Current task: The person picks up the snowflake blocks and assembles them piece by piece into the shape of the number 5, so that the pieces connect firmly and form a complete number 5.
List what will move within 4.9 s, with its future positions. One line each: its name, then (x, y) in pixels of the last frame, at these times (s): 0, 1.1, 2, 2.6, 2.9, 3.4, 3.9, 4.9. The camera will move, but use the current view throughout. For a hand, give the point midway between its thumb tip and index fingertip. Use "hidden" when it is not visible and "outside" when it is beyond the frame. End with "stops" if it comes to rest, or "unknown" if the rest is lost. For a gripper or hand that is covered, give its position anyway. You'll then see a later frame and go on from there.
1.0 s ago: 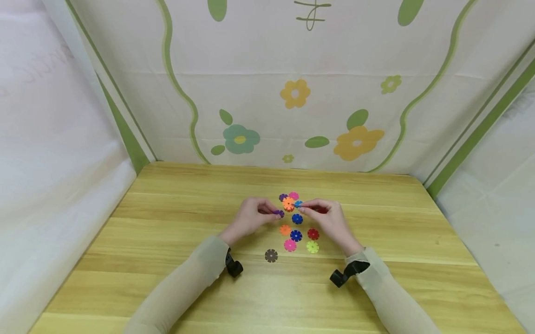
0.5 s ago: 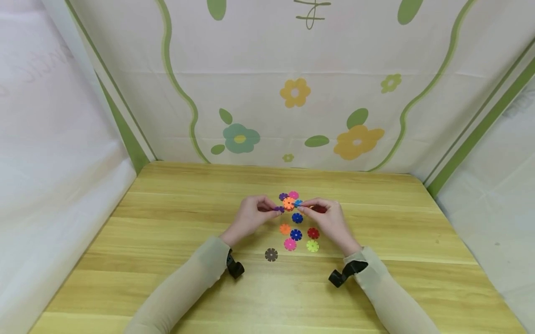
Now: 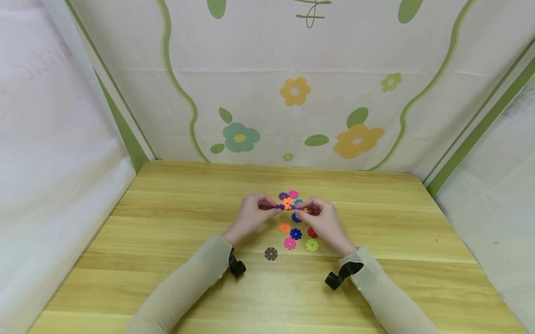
multicolored snowflake block assembly: (299, 206) (299, 222) (296, 226) (294, 226) (293, 225) (293, 224) (299, 221) (301, 222)
purple snowflake block: (280, 207) (282, 208) (282, 208) (282, 208) (282, 207) (283, 204) (290, 202) (291, 202)
left hand: (279, 211) (283, 211) (283, 211) (284, 212) (283, 210) (282, 209) (282, 222) (286, 232)
right hand: (296, 210) (295, 204) (295, 207) (295, 208) (295, 206) (296, 204) (303, 202) (305, 203)

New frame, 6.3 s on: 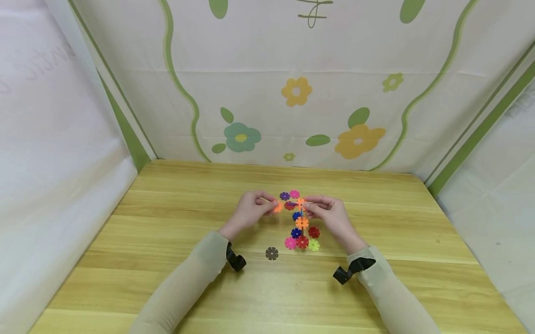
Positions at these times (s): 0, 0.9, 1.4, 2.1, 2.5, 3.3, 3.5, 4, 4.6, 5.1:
purple snowflake block: (292, 202) (289, 205) (289, 206) (292, 210) (291, 211) (291, 210) (291, 210) (292, 208) (300, 202) (303, 202)
orange snowflake block: (278, 207) (279, 208) (280, 209) (282, 211) (282, 212) (283, 211) (282, 211) (284, 209) (292, 202) (294, 202)
left hand: (277, 205) (280, 205) (280, 206) (283, 208) (283, 208) (283, 209) (283, 208) (284, 205) (273, 218) (276, 244)
right hand: (306, 203) (302, 205) (298, 206) (296, 211) (296, 212) (294, 211) (293, 211) (295, 210) (304, 205) (308, 204)

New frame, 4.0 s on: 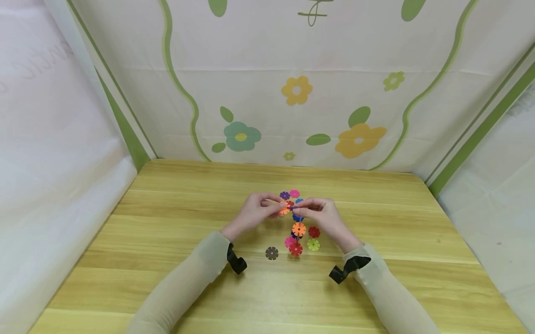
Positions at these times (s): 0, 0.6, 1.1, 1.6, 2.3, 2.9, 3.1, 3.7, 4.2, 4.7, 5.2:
purple snowflake block: (292, 208) (300, 202) (303, 202) (302, 202) (301, 203) (302, 203) (302, 203) (301, 204) (299, 207) (297, 209) (297, 211)
orange snowflake block: (284, 209) (292, 202) (295, 202) (293, 202) (293, 203) (293, 203) (293, 203) (292, 203) (291, 206) (289, 209) (289, 211)
brown snowflake block: (272, 252) (272, 252) (272, 252) (273, 253) (272, 251) (271, 251) (272, 247) (275, 214) (277, 209) stops
left hand: (284, 205) (273, 218) (276, 244) (276, 252) (275, 254) (273, 255) (273, 249) (273, 216) stops
right hand: (295, 209) (304, 205) (308, 204) (306, 205) (306, 205) (306, 206) (306, 206) (305, 206) (303, 209) (300, 212) (299, 212)

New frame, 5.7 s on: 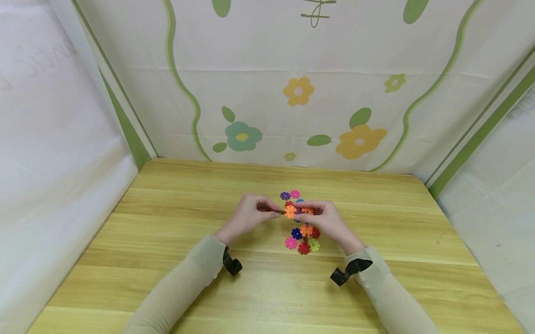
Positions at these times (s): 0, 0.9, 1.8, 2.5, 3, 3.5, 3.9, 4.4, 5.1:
multicolored snowflake block assembly: (306, 227) (305, 230) (305, 234) (307, 230) (318, 226) stops
purple snowflake block: (299, 211) (300, 213) (299, 217) (302, 213) (313, 210) stops
orange snowflake block: (291, 212) (291, 213) (290, 217) (293, 213) (305, 209) stops
brown snowflake block: (281, 212) (281, 212) (280, 216) (284, 213) (296, 208) stops
left hand: (280, 215) (280, 215) (280, 220) (283, 215) (288, 229) (294, 245) stops
right hand: (295, 212) (290, 215) (288, 219) (292, 216) (304, 212) (310, 209) stops

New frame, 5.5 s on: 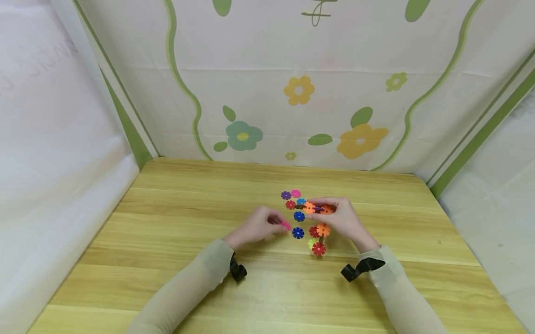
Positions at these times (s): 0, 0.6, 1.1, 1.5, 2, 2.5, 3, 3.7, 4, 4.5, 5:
brown snowflake block: (300, 207) (299, 208) (297, 210) (295, 211) (293, 212) (293, 215) (292, 215) (293, 209) stops
pink snowflake block: (286, 225) (282, 213) (283, 211) (283, 211) (282, 213) (284, 216) (284, 216) (284, 211) stops
left hand: (289, 231) (284, 214) (282, 210) (282, 210) (283, 211) (285, 213) (285, 213) (284, 208) stops
right hand: (309, 210) (307, 212) (305, 214) (304, 214) (298, 214) (297, 218) (297, 217) (297, 213) stops

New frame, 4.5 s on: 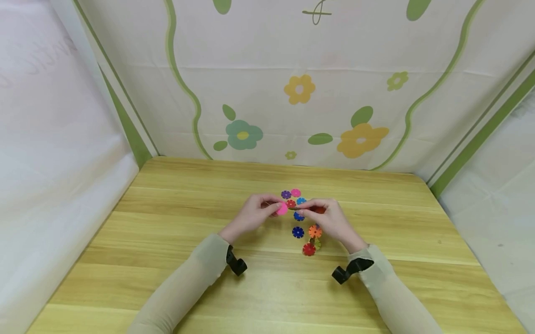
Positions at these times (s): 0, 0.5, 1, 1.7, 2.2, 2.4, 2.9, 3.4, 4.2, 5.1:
multicolored snowflake block assembly: (314, 229) (314, 230) (314, 230) (313, 229) (318, 228) (320, 228) (319, 227) (319, 227) (311, 226) (263, 200)
purple snowflake block: hidden hidden hidden hidden hidden hidden (318, 211) (319, 211) (308, 210) (256, 189)
orange snowflake block: hidden hidden hidden hidden hidden hidden (310, 209) (310, 209) (300, 209) (248, 192)
brown snowflake block: (293, 208) (293, 209) (293, 211) (294, 208) (299, 207) (302, 206) (300, 207) (301, 207) (291, 209) (240, 196)
pink snowflake block: (282, 209) (283, 209) (284, 212) (284, 209) (290, 206) (292, 205) (291, 205) (291, 206) (283, 209) (233, 200)
left hand: (282, 205) (284, 206) (286, 208) (285, 204) (281, 199) (287, 199) (287, 198) (290, 199) (286, 208) (232, 197)

